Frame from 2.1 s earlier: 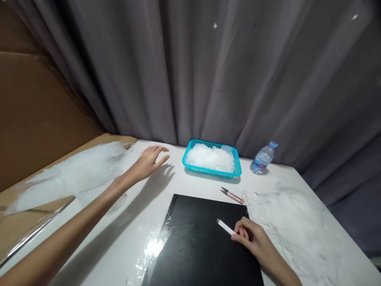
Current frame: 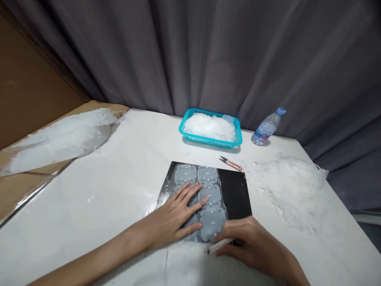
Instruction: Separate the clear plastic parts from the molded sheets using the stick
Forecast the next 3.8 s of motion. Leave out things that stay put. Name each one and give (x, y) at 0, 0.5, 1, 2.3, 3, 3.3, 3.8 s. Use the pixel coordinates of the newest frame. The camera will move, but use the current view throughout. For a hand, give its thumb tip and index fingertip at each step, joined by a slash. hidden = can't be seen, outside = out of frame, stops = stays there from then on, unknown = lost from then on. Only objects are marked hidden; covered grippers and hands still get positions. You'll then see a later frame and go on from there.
white flat stick: (220, 245) (256, 206) (246, 197) (243, 204) (239, 207) (246, 207) (239, 214)
left hand: (200, 226)/(210, 198) (216, 198)/(216, 179) (215, 205)/(223, 185) (217, 206)/(221, 182) stops
right hand: (219, 248)/(211, 239) (250, 190)/(233, 189) (223, 194)/(223, 197) (222, 197)/(221, 199) (223, 197)/(220, 199) (227, 199)/(224, 200) (223, 203)/(217, 203)

